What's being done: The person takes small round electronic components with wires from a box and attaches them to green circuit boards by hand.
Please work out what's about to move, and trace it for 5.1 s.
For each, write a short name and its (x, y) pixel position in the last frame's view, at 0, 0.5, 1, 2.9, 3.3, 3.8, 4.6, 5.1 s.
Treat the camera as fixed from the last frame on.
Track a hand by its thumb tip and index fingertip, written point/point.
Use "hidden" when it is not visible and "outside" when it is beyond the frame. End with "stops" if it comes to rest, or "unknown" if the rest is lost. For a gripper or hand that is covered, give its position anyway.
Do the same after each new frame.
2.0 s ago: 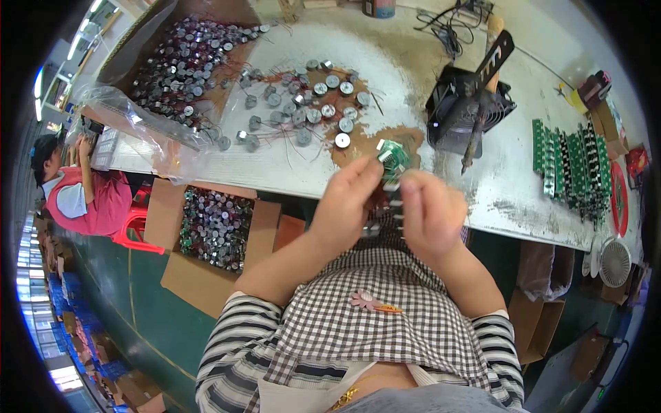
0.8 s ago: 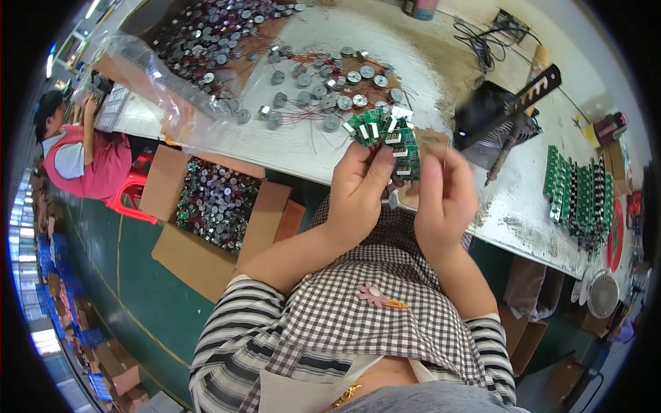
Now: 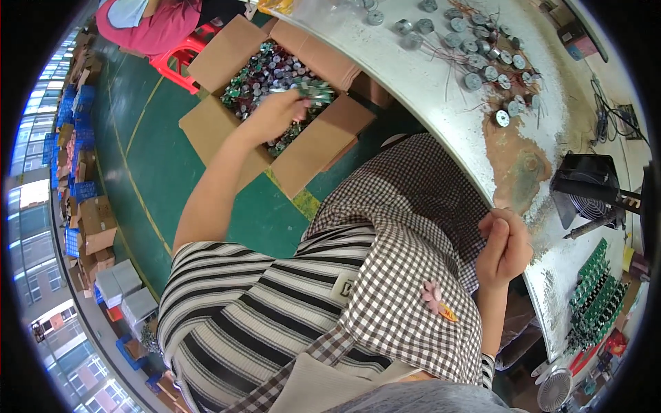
long green circuit board strip: (591, 266) (591, 266) (591, 266) (546, 257) (564, 245) (572, 249) (574, 244) (579, 241)
round silver component with wires: (523, 103) (523, 103) (523, 103) (523, 103) (528, 103) (548, 78) hidden hidden
left hand: (305, 109)/(307, 111) (438, 172)/(452, 161) (516, 243)/(505, 244) (529, 139)/(540, 129) (518, 96)/(526, 93) (574, 58)/(571, 17) (543, 226)/(534, 226) (551, 227)/(545, 226)
right hand: (503, 216)/(493, 210) (458, 233)/(466, 228) (561, 289)/(566, 290) (543, 285)/(537, 283) (553, 266)/(549, 265) (549, 266)/(545, 270) (542, 255)/(546, 262) (546, 252)/(551, 260)

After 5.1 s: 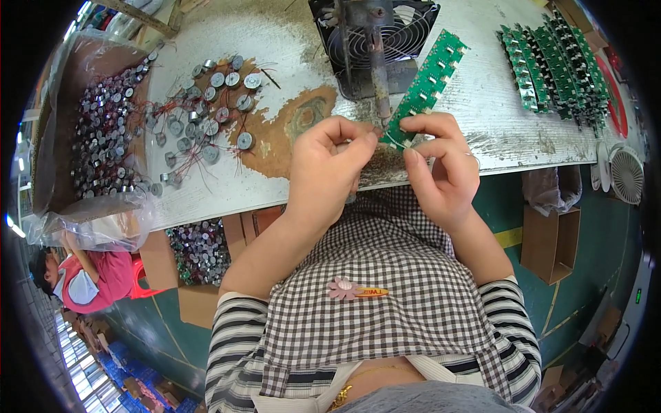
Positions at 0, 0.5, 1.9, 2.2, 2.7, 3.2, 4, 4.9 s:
long green circuit board strip: (426, 88) (425, 92) (425, 122) (421, 117) (421, 119) (420, 118) (419, 104) (415, 111)
thin solder wire: (397, 142) (396, 148) hidden hidden hidden (419, 143) (397, 144) (395, 147)
left hand: (373, 134)/(372, 138) (374, 139)/(371, 145) (207, 109)/(194, 105) (228, 105)/(219, 105) (187, 102)/(177, 97) (142, 84)/(142, 72) (373, 140)/(368, 140) (377, 147)/(373, 149)
right hand: (406, 152)/(417, 151) (404, 155)/(416, 157) (434, 139)/(434, 146) (428, 139)/(429, 145) (427, 140)/(430, 148) (429, 144)/(430, 151) (408, 151)/(418, 151) (405, 156)/(414, 156)

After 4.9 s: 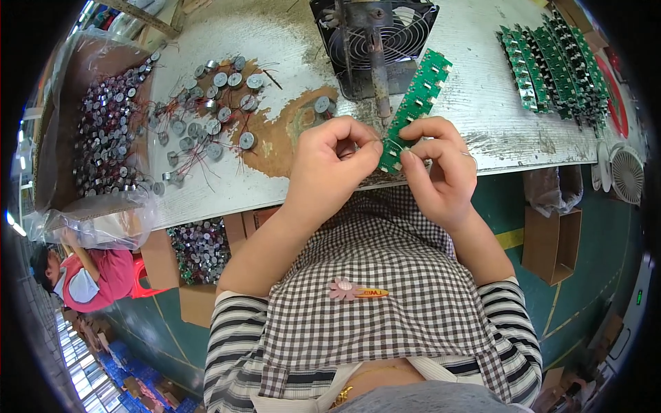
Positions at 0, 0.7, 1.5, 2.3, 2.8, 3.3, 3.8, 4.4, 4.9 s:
long green circuit board strip: (415, 109) (429, 129) (415, 130) (411, 124) (405, 124) stops
thin solder wire: (396, 146) hidden hidden (424, 138) (401, 140) (400, 144) (396, 146) (396, 140) (393, 151)
round silver component with wires: (224, 115) (224, 115) hidden hidden (329, 198) (330, 199) (331, 199) hidden hidden
left hand: (378, 146)/(374, 148) (392, 162)/(384, 156) (233, 112)/(232, 115) (225, 90)/(217, 68) (352, 136)/(353, 136) (354, 136)/(353, 137) (351, 131)/(350, 133) (374, 132)/(369, 136) (371, 139)/(367, 140)
right hand: (405, 154)/(415, 154) (438, 146)/(437, 147) (431, 133)/(430, 137) (440, 142)/(435, 142) (406, 150)/(416, 151) (410, 149)/(417, 149) (408, 151)/(415, 151) (407, 148)/(415, 148) (404, 155)/(411, 155)

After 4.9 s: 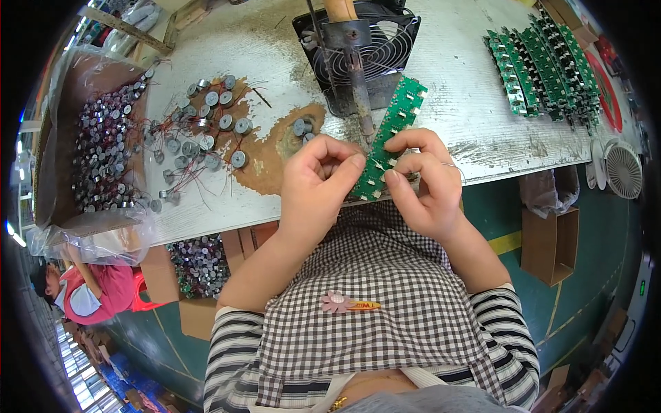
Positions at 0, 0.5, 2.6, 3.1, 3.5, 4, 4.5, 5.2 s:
long green circuit board strip: (390, 137) (390, 133) (391, 158) (392, 154) (386, 156) (385, 156) (384, 143) (384, 155)
round silver component with wires: hidden hidden (238, 196) (271, 202) (298, 207) hidden hidden hidden
left hand: (358, 158)/(355, 158) (365, 152)/(357, 151) (143, 119)/(148, 117) (250, 181)/(253, 178) (294, 170)/(297, 167) (364, 159)/(358, 160) (362, 147)/(358, 148) (366, 157)/(362, 158)
right hand: (391, 172)/(398, 172) (388, 162)/(397, 161) (414, 149)/(416, 158) (409, 149)/(414, 157) (405, 164)/(407, 164) (396, 173)/(403, 173) (389, 163)/(397, 159) (391, 169)/(398, 166)

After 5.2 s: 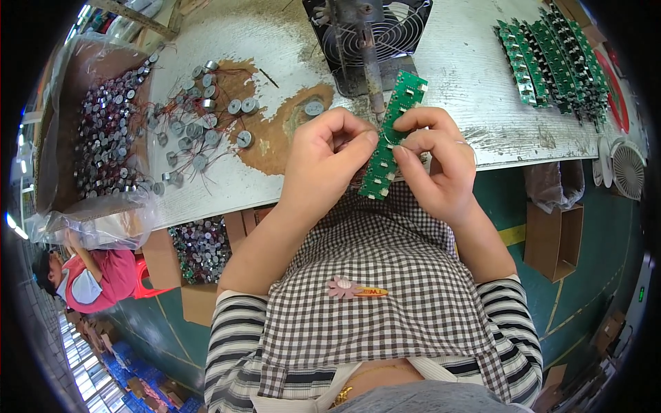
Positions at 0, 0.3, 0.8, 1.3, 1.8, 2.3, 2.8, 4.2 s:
long green circuit board strip: (393, 134) (393, 127) (393, 150) (386, 152) (387, 145) (388, 142) (386, 149) (389, 164)
thin solder wire: (388, 140) (387, 132) (419, 123) (402, 130) (384, 137) (389, 136) (390, 144) hidden
round silver component with wires: (199, 162) (199, 162) (199, 162) (248, 170) (326, 185) hidden hidden hidden
left hand: (374, 136)/(370, 138) (373, 129)/(367, 132) (331, 124)/(324, 110) (210, 137)/(208, 131) (346, 136)/(345, 138) (369, 132)/(367, 134) (370, 138)/(367, 141) (227, 148)/(226, 134)
right hand: (399, 149)/(407, 146) (397, 142)/(405, 139) (425, 132)/(427, 134) (420, 127)/(420, 132) (396, 147)/(401, 145) (399, 143)/(407, 141) (400, 148)/(408, 145) (424, 125)/(424, 127)

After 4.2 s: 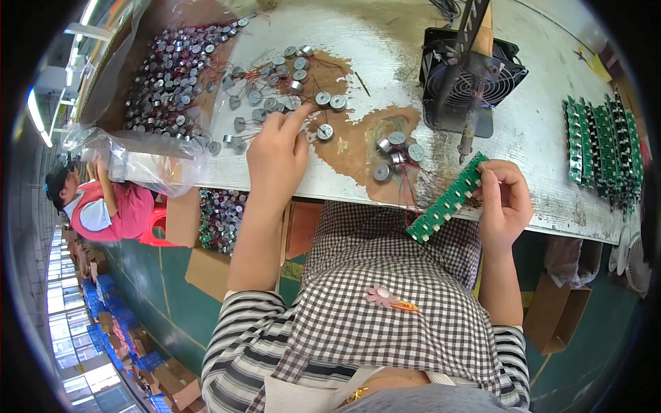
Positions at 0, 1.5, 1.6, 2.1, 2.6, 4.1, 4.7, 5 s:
long green circuit board strip: (449, 198) (445, 195) (445, 195) (447, 197) (448, 194) (442, 203) (431, 204) (436, 206)
round silver component with wires: (324, 132) (324, 132) (324, 132) (324, 132) (324, 132) (308, 140) hidden hidden
left hand: (302, 133)/(307, 120) (446, 170)/(441, 172) (446, 166)/(441, 171) (446, 172)/(442, 171) (449, 170)/(444, 172) (303, 100)/(305, 100) (435, 177)/(432, 175) (442, 173)/(440, 176)
right hand: (489, 174)/(488, 176) (464, 185)/(472, 185) (464, 185)/(471, 185) (466, 185)/(473, 186) (466, 178)/(473, 178) (479, 187)/(481, 188) (461, 194)/(465, 193) (464, 192)/(468, 192)

